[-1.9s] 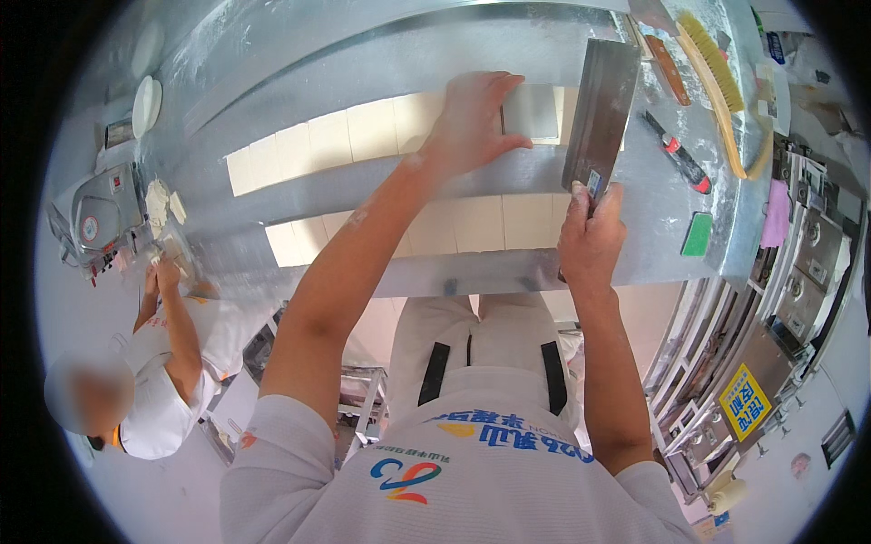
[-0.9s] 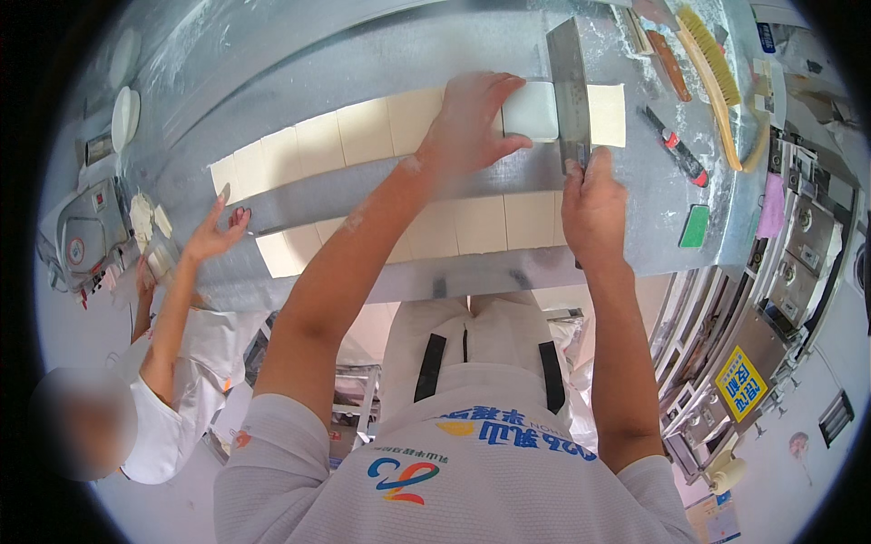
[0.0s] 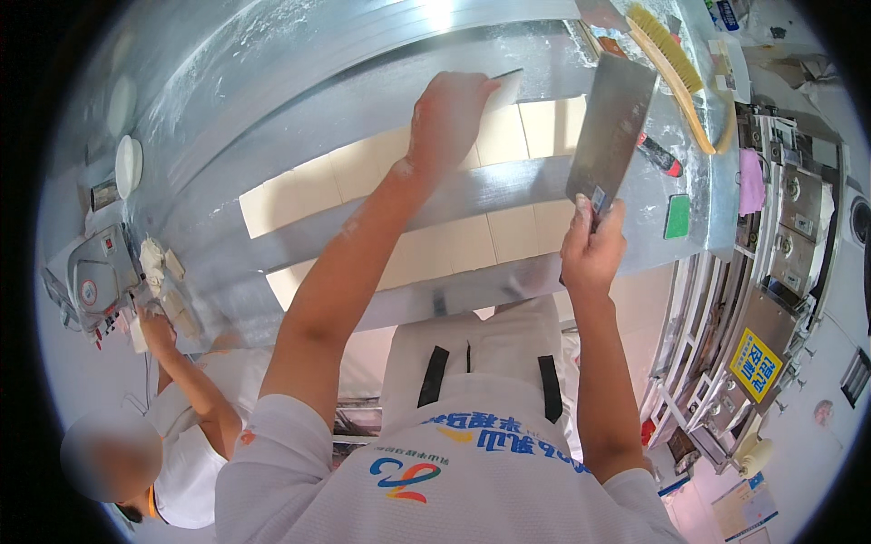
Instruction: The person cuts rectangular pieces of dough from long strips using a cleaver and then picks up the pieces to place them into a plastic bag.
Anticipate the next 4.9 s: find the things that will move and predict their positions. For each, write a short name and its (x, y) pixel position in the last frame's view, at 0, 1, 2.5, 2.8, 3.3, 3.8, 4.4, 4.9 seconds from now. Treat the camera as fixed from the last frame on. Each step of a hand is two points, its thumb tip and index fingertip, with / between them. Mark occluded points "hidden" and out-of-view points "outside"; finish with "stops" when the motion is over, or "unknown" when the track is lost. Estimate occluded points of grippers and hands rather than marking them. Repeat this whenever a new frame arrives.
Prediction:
steel cleaver: (611, 131) (609, 132) (575, 115) (665, 154) (638, 213) (643, 171) (652, 185) (648, 178)
square metal template: (501, 91) (540, 126) (540, 131) (532, 138) (539, 136) (547, 133) stops
narrow dough offcut: (582, 128) (582, 128) (582, 128) (582, 128) (564, 135) (492, 223) (172, 264) (172, 264)
left hand: (491, 95)/(488, 90) (540, 157)/(532, 101) (540, 160)/(538, 114) (565, 128)/(567, 91) (562, 134)/(560, 105) (498, 227)/(488, 223) (180, 262)/(187, 264) (327, 276)/(328, 272)
right hand: (580, 205)/(588, 213) (606, 196)/(618, 201) (576, 183)/(587, 179) (650, 225)/(658, 221) (631, 277)/(648, 256) (641, 227)/(654, 213) (609, 233)/(616, 209) (570, 169)/(586, 130)

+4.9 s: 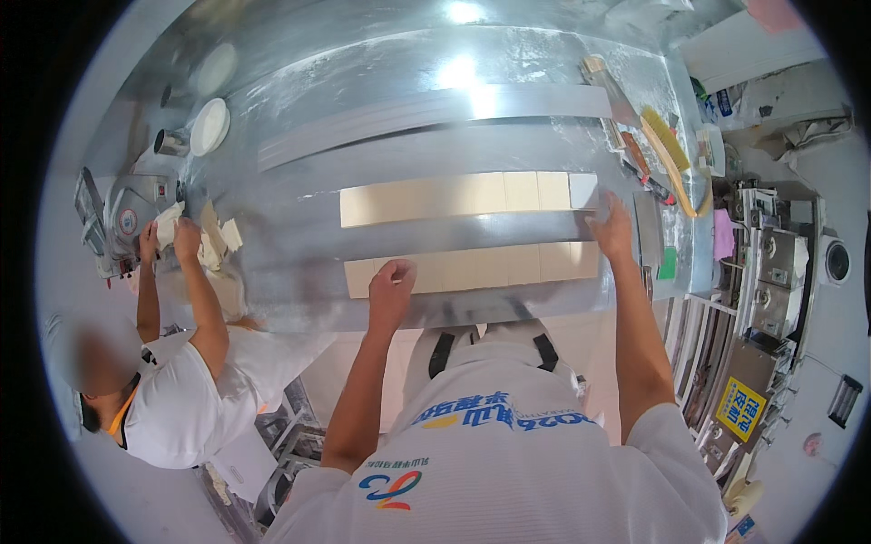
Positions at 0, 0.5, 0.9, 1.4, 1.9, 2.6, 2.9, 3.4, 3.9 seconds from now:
square metal template: (584, 190) (578, 189) (622, 193) (631, 190) stops
stack of square dough wrappers: (586, 191) (586, 191) (586, 191) (586, 191) (586, 191) (583, 190) (585, 196) (575, 206) (574, 209)
left hand: (411, 270)/(410, 268) (424, 284)/(421, 280) (439, 300)/(436, 299) (385, 273)/(381, 271) (429, 202)/(428, 177) (451, 189)/(449, 177) (572, 227)/(576, 233) (575, 217)/(581, 224) (574, 216)/(578, 225)
right hand: (593, 219)/(606, 192) (582, 206)/(576, 169) (627, 192)/(630, 191) (609, 200)/(611, 190) (531, 186)/(523, 167) (582, 182)/(570, 160) (587, 189)/(580, 171) (583, 201)/(584, 184) (585, 201)/(583, 185)

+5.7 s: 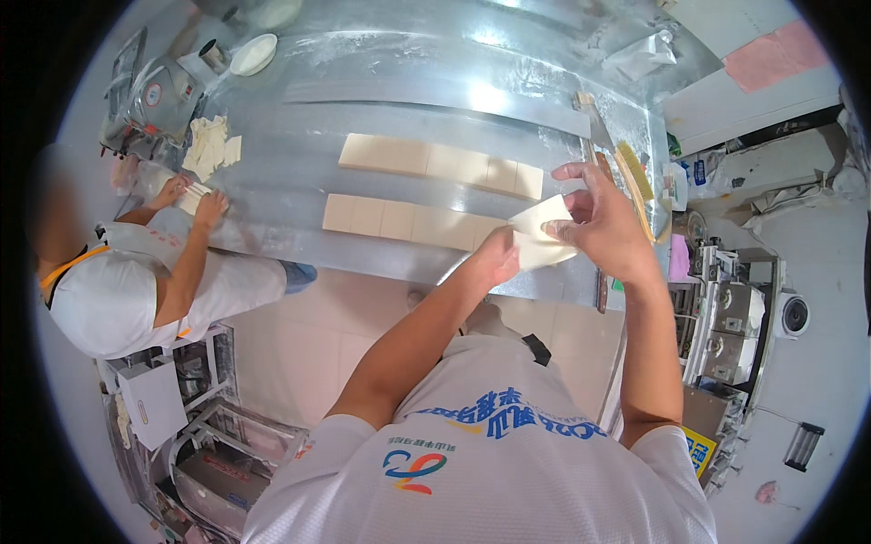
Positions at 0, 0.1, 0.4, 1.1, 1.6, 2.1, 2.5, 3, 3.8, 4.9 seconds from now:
stack of square dough wrappers: (543, 233) (533, 238) (561, 226) (503, 199) (528, 206) (541, 208) (562, 224) (606, 243) (650, 262) (648, 253)
left hand: (543, 212)/(564, 215) (551, 202)/(580, 202) (523, 194)/(568, 202) (479, 199)/(476, 195) (499, 202)/(498, 193) (499, 191)/(524, 180) (521, 218)/(529, 187) (559, 237)/(561, 200) (605, 259)/(622, 216) (591, 252)/(621, 213)
right hand: (557, 227)/(564, 181) (552, 230)/(556, 182) (570, 219)/(581, 177) (596, 218)/(595, 207) (586, 220)/(579, 216) (584, 198)/(539, 199) (605, 226)/(580, 206) (634, 258)/(638, 213) (661, 276)/(684, 227) (637, 273)/(677, 224)

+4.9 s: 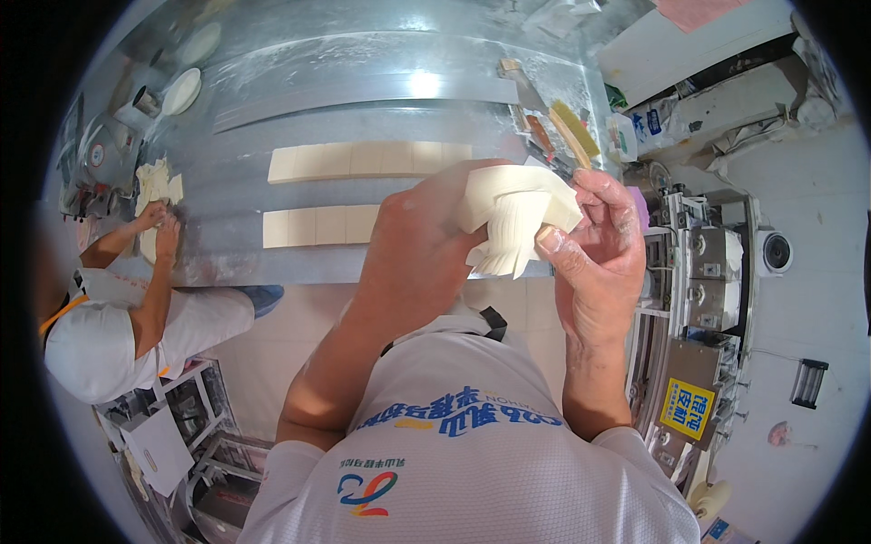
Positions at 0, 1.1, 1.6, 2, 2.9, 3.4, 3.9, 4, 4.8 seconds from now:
stack of square dough wrappers: (520, 215) (519, 195) (523, 198) (529, 209) (429, 230) (415, 229) (490, 186) (491, 181) (493, 168)
left hand: (480, 225)/(507, 174) (504, 208)/(511, 151) (509, 208)/(520, 154) (520, 219)/(529, 164) (424, 235)/(414, 228) (411, 223)/(411, 229) (479, 185)/(480, 192) (483, 182)/(486, 188) (434, 238)/(440, 255)
right hand: (536, 240)/(584, 173) (551, 231)/(582, 222) (554, 240)/(583, 238) (555, 252)/(589, 255) (483, 215)/(454, 221) (440, 224)/(424, 220) (495, 176)/(491, 172) (494, 170)/(491, 166) (522, 113)/(521, 118)

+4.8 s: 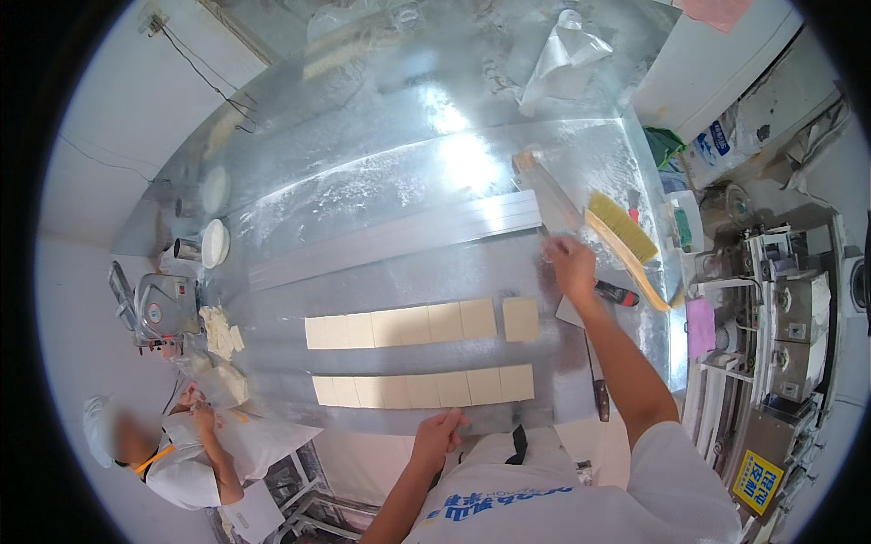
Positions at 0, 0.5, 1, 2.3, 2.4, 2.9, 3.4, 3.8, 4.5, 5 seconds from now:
clear plastic bag: (558, 68) (558, 75) (560, 85) (451, 394) (436, 416) (355, 489) (354, 495) (375, 503) (427, 487) (472, 475)
left hand: (459, 413)/(468, 423) (435, 446)/(442, 448) (438, 441)/(442, 442) (449, 360)/(457, 356) (432, 371)/(444, 376) (346, 435)/(364, 436) (334, 439)/(348, 437) (368, 454)/(374, 436) (394, 436)/(406, 430) (419, 440)/(432, 434)
right hand: (549, 240)/(550, 241) (539, 100)/(544, 99) (560, 117)/(564, 114) (448, 426)/(456, 421) (434, 444)/(439, 436) (426, 444)/(405, 431) (393, 455)/(386, 435) (407, 454)/(407, 450) (456, 443)/(460, 438) (689, 313)/(696, 310)

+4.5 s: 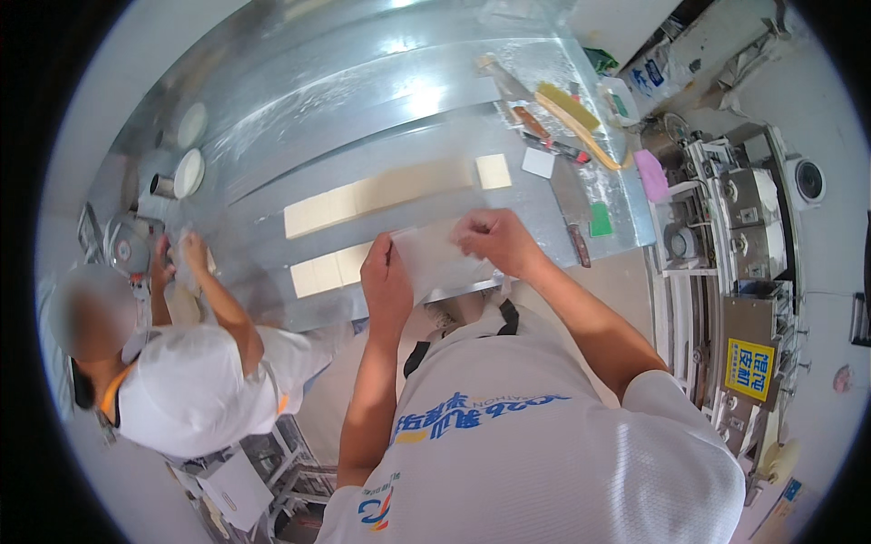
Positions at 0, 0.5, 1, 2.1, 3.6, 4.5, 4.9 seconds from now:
steel cleaver: (569, 193) (569, 193) (569, 193) (569, 193) (569, 193) (595, 159) (596, 154)
clear plastic bag: (442, 258) (467, 262) (453, 243) (444, 280) (493, 303) (562, 240) (564, 224)
left hand: (394, 246)/(405, 239) (419, 250)/(431, 246) (406, 241)/(415, 229) (372, 268)/(371, 267) (457, 272)/(449, 268) (545, 258)/(540, 260) (560, 226)/(558, 226)
right hand: (459, 237)/(460, 240) (639, 176)/(645, 176) (644, 168)/(647, 169) (449, 269)/(448, 269) (512, 283)/(505, 261) (584, 190)/(587, 178) (574, 196)/(561, 187)

